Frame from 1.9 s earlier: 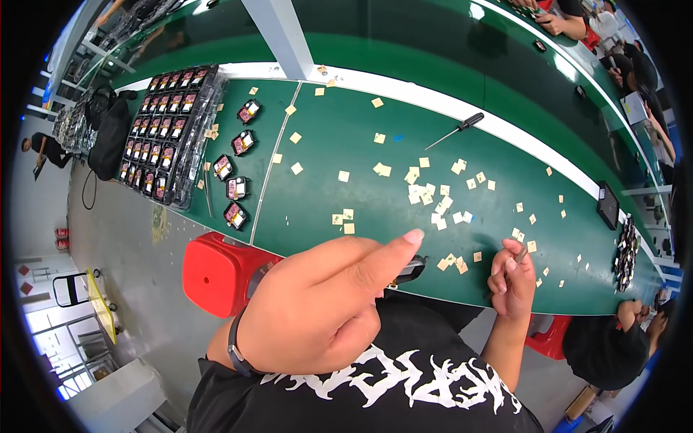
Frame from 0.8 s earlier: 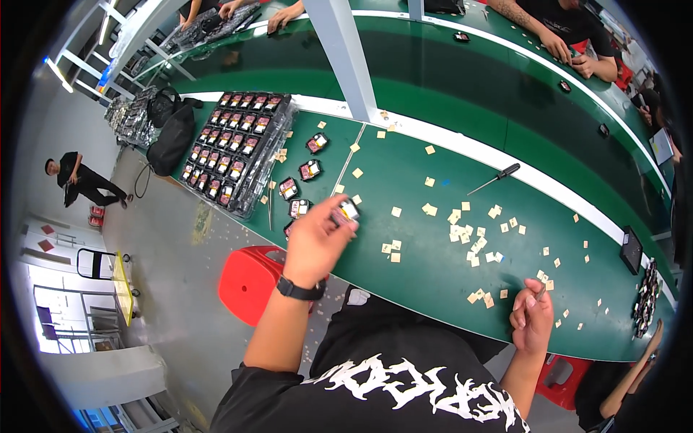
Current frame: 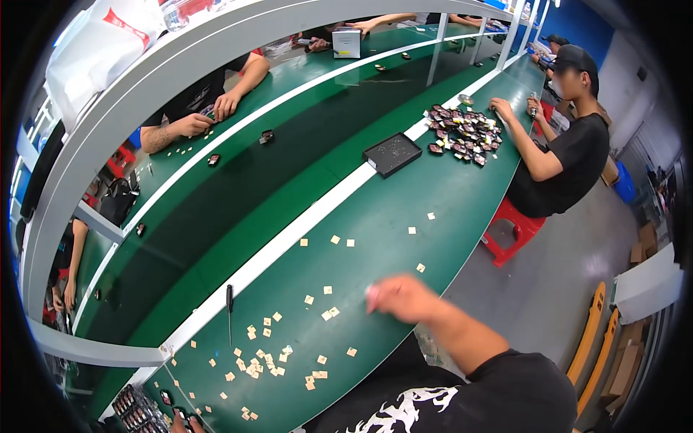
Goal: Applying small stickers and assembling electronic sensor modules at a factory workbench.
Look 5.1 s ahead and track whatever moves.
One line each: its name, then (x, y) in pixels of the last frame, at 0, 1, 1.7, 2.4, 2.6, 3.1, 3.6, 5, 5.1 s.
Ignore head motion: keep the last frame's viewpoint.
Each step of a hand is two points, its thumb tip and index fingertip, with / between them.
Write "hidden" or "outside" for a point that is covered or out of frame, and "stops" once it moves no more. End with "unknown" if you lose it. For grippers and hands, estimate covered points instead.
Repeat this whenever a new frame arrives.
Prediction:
small black sensor module: hidden (419, 176) (313, 365) (314, 362) (316, 365) (319, 365) (322, 370) (313, 373) (314, 373)
metal tweezers: hidden hidden (357, 345) (325, 364) (324, 367) (330, 365) (335, 370) (323, 354) (327, 348)
left hand: (196, 418)/(185, 417) (309, 397)/(302, 381) (317, 371)/(310, 351) (316, 371)/(306, 349) (312, 372)/(308, 350) (316, 373)/(312, 351) (316, 374)/(319, 352) (318, 378)/(311, 359) (318, 380)/(311, 360)
right hand: (368, 288)/(372, 305) (422, 194)/(420, 173) (345, 353)/(368, 349) (336, 365)/(340, 362) (335, 366)/(338, 363) (348, 364)/(348, 365) (350, 368)/(346, 364) (318, 374)/(327, 367) (316, 372)/(327, 363)

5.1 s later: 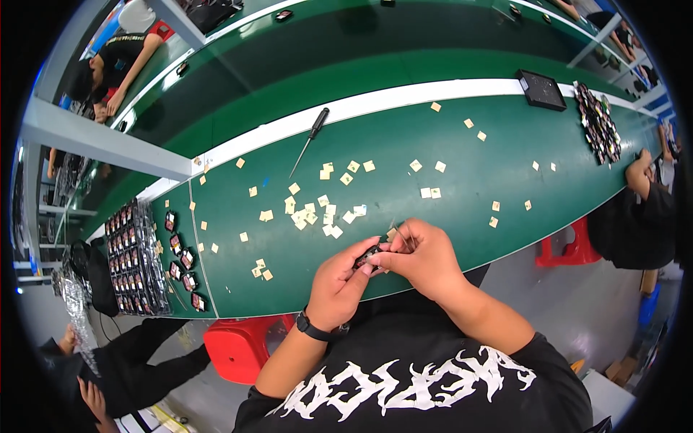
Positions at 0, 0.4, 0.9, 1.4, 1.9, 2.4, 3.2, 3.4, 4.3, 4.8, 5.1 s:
small black sensor module: (369, 257) (368, 257) (375, 256) (387, 298) (384, 288) (174, 215) hidden hidden (181, 235) stops
small black sensor module: hidden hidden hidden hidden hidden hidden (591, 133) (592, 134) (358, 243) (350, 237) (350, 236)
metal tweezers: (402, 235) (390, 234) (411, 237) (445, 271) (434, 276) hidden hidden hidden hidden (398, 252) (373, 241)
left hand: (369, 267)/(375, 239) (374, 264)/(375, 245) (379, 261)/(382, 244) (370, 311)/(389, 266) (368, 296)/(366, 268) (182, 231)/(177, 225) (179, 220)/(174, 233) (181, 228)/(176, 237) (353, 242)/(360, 235) (348, 242)/(352, 235) (350, 242)/(354, 232)
right hand: (375, 256)/(390, 251) (378, 254)/(380, 248) (386, 250)/(384, 251) (399, 289)/(403, 287) (406, 290)/(409, 282) (478, 225)/(478, 228) (581, 139)/(586, 137) (583, 136)/(586, 136) (386, 270)/(380, 256) (379, 254)/(412, 260) (382, 250)/(383, 244)

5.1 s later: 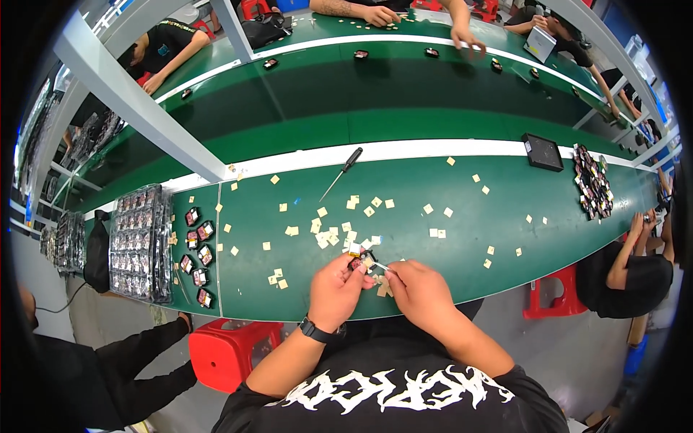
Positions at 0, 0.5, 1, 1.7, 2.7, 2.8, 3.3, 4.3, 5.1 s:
small black sensor module: (363, 261) (367, 264) (367, 266) (367, 269) (362, 270) (363, 270) (360, 267) (355, 266) (362, 285)
metal tweezers: (383, 267) (381, 272) (382, 269) (397, 272) (390, 269) (390, 269) hidden hidden hidden
left hand: (362, 266)/(367, 258) (360, 266)/(371, 259) (359, 264)/(372, 264) (368, 274)/(373, 263) (367, 273)/(364, 267) (366, 272)/(364, 267) (364, 272)/(365, 266) (356, 272)/(353, 256) (362, 295)/(362, 269)
right hand: (390, 275)/(392, 271) (388, 279)/(392, 277) (386, 277)/(386, 269) (385, 277)/(388, 277) (380, 279)/(383, 269) (379, 277)/(382, 270) (377, 273)/(377, 265) (376, 265)/(377, 265) (384, 298)/(374, 278)

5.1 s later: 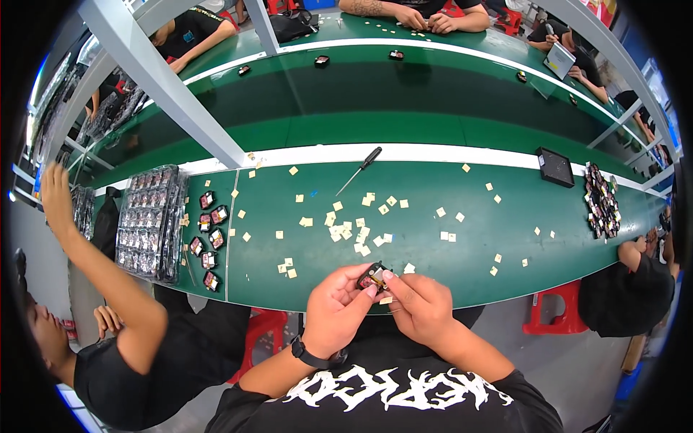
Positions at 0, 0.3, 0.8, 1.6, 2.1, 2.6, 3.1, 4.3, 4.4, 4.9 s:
small black sensor module: (372, 278) (369, 278) (287, 255) (203, 191) (217, 189) stops
small black sensor module: hidden hidden hidden hidden (588, 221) (563, 221) (382, 286) (364, 260) (366, 263) (372, 262)
metal tweezers: hidden hidden hidden hidden hidden hidden hidden (402, 268) (400, 269) (384, 264)
left hand: (370, 290)/(372, 264) (368, 290)/(372, 266) (289, 260)/(285, 245) (201, 194)/(196, 185) (238, 221)/(237, 215) (359, 264)/(365, 262) (373, 287)/(388, 270) (365, 264)/(365, 246) stops
right hand: (391, 296)/(384, 274) (388, 299)/(379, 275) (440, 272)/(439, 255) (560, 238)/(560, 237) (583, 220)/(590, 224) (557, 226)/(562, 222) (431, 315)/(436, 270) (394, 273)/(409, 284) (392, 270)/(415, 286) (392, 270)/(397, 267)

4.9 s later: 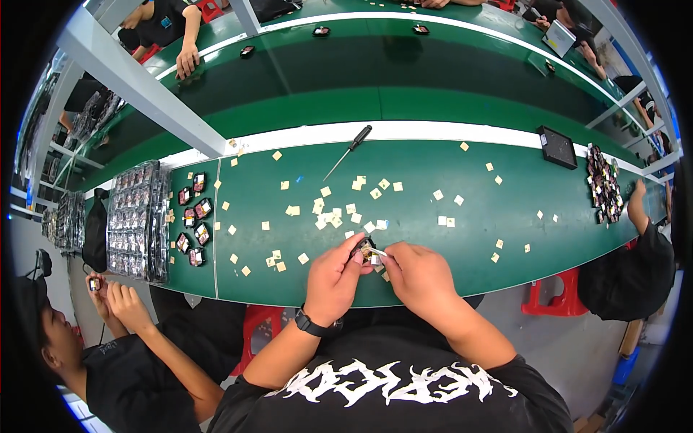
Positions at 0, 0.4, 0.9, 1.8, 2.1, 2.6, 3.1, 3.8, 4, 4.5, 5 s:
metal tweezers: (378, 252) (382, 257) (382, 253) (389, 252) (380, 253) (376, 248) (389, 266) (388, 258) (388, 255) (391, 240) (393, 241)
left hand: (358, 256)/(363, 234) (349, 253)/(360, 233) (355, 256)/(361, 235) (362, 260)/(363, 234) (361, 259)/(362, 233) (360, 260)/(362, 234) (358, 257)/(359, 232) (358, 261)/(363, 237) (358, 262)/(362, 235) (361, 272)/(367, 242) (357, 275)/(364, 239)
right hand: (387, 259)/(393, 255) (384, 264)/(386, 261) (382, 263)/(384, 262) (380, 257)/(382, 245) (389, 263)/(391, 255) (385, 258)/(391, 256) (380, 270)/(380, 250) (371, 259)/(371, 255) (369, 257)/(369, 255) (366, 261)/(376, 253) (373, 257)/(367, 250)

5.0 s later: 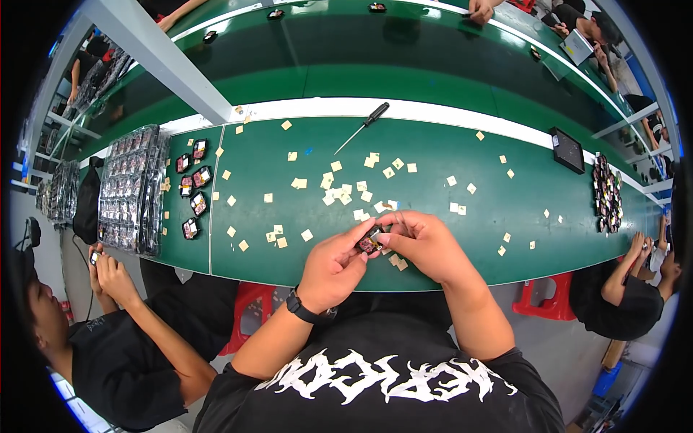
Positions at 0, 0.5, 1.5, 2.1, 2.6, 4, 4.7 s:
small black sensor module: (370, 240) (378, 240) (384, 234) (375, 232) (306, 212) hidden hidden
small black sensor module: hidden hidden hidden hidden hidden (594, 187) (558, 220)
metal tweezers: (403, 224) (382, 271) (382, 272) (455, 255) hidden (584, 178) (575, 249)
left hand: (362, 257)/(372, 220) (365, 251)/(380, 226) (373, 246)/(387, 223) (361, 238)/(374, 219) (299, 221)/(298, 202) (186, 226)/(188, 226) (422, 244)/(433, 229)
right hand: (382, 239)/(375, 232) (392, 261)/(385, 254) (392, 256)/(389, 251) (449, 253)/(453, 248) (580, 211)/(595, 212) (589, 189)/(589, 188) (566, 232)/(569, 224)

